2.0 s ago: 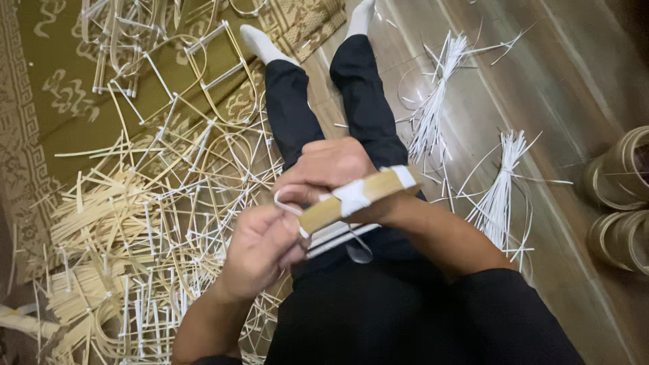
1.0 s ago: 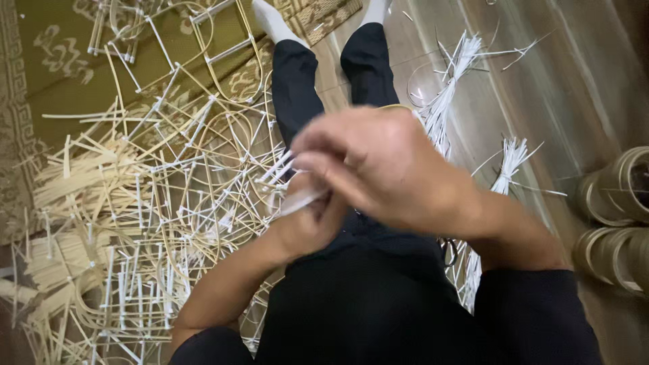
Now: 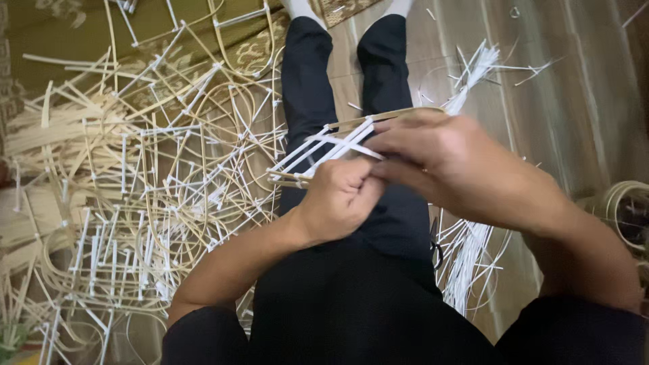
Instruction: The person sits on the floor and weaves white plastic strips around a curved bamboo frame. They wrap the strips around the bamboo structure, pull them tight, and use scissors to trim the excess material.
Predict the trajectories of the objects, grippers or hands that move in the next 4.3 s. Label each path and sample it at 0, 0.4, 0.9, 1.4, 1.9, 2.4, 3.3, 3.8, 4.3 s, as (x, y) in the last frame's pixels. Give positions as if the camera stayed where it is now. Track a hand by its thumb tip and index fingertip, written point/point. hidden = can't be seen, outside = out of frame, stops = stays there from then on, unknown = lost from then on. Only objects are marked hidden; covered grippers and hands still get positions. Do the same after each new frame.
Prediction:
curved bamboo frame with white bindings: (345, 140) (391, 126) (375, 122) (375, 126) (362, 116) (388, 142) (381, 147) (314, 171) (373, 133)
white plastic strip: (350, 146) (335, 106) (334, 169) (333, 179) (330, 216) (390, 190) (348, 153) (317, 120) (347, 168)
left hand: (379, 176)/(383, 180) (368, 142)/(371, 143) (352, 132)/(353, 147) (350, 139)/(352, 152) (339, 130)/(340, 141) (365, 158)/(359, 170) (352, 169)/(364, 176) (371, 184)/(378, 184) (342, 157)/(348, 156)
right hand: (376, 170)/(372, 144) (377, 158)/(379, 161) (373, 204)/(374, 204) (364, 198)/(367, 198) (366, 215)/(367, 211) (409, 190)/(406, 163) (350, 153)/(344, 143) (338, 156)/(334, 145) (371, 194)/(370, 186)

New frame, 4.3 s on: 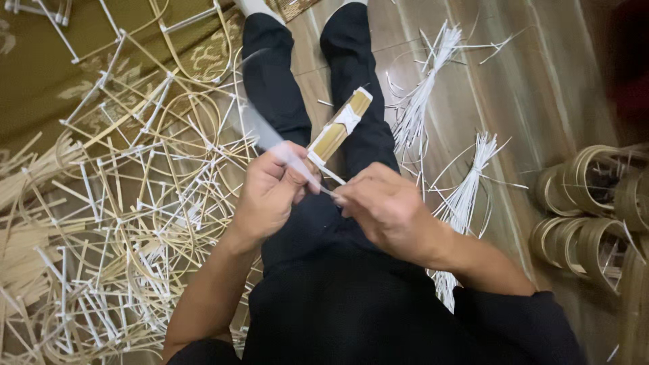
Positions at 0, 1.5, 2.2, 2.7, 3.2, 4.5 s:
curved bamboo frame with white bindings: (335, 135) (329, 145) (337, 102) (272, 129) (313, 133) (302, 129)
white plastic strip: (309, 177) (284, 152) (243, 173) (324, 176) (314, 176) (323, 176)
left hand: (305, 164)/(312, 161) (302, 173)/(314, 176) (288, 157)/(297, 150) (248, 136)/(253, 150) (293, 165)/(293, 171) (279, 156)/(287, 156)
right hand: (338, 201)/(336, 194) (269, 133)/(265, 134) (292, 189)/(288, 181) (403, 299)/(381, 260) (318, 177)/(314, 178) (334, 201)/(329, 195)

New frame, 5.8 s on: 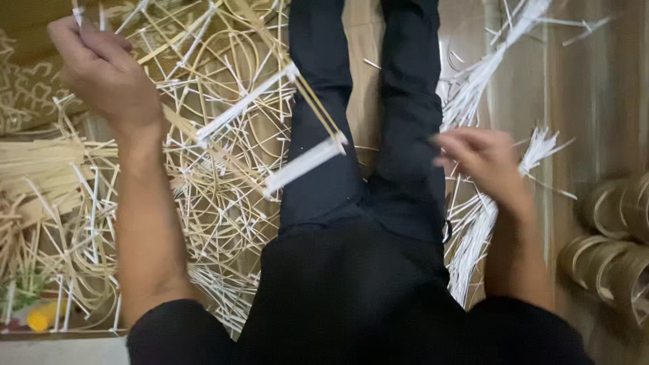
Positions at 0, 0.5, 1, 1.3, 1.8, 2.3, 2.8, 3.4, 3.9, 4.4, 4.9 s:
curved bamboo frame with white bindings: (238, 112) (210, 113) (287, 179) (290, 194) (283, 186) (287, 190) (284, 190) (278, 190) (277, 189) (277, 193) (277, 196)
white plastic strip: (332, 88) (311, 76) (386, 138) (390, 141) (383, 146) (367, 156) (392, 144) (351, 112) (353, 114) (338, 146) (384, 115)
left hand: (91, 30)/(107, 28) (258, 58)/(271, 70) (349, 103)/(350, 83) (352, 111)/(351, 90) (352, 118)/(360, 106) (365, 141)/(366, 135) (356, 122)/(359, 114) (348, 120)/(345, 118) (354, 127)/(356, 115) (339, 129)/(346, 110) (355, 123)/(358, 118)
right hand: (441, 134)/(433, 134) (367, 89)/(361, 77) (368, 91)/(360, 77) (359, 104)/(353, 99) (358, 111)/(351, 107) (359, 112)/(352, 104) stops

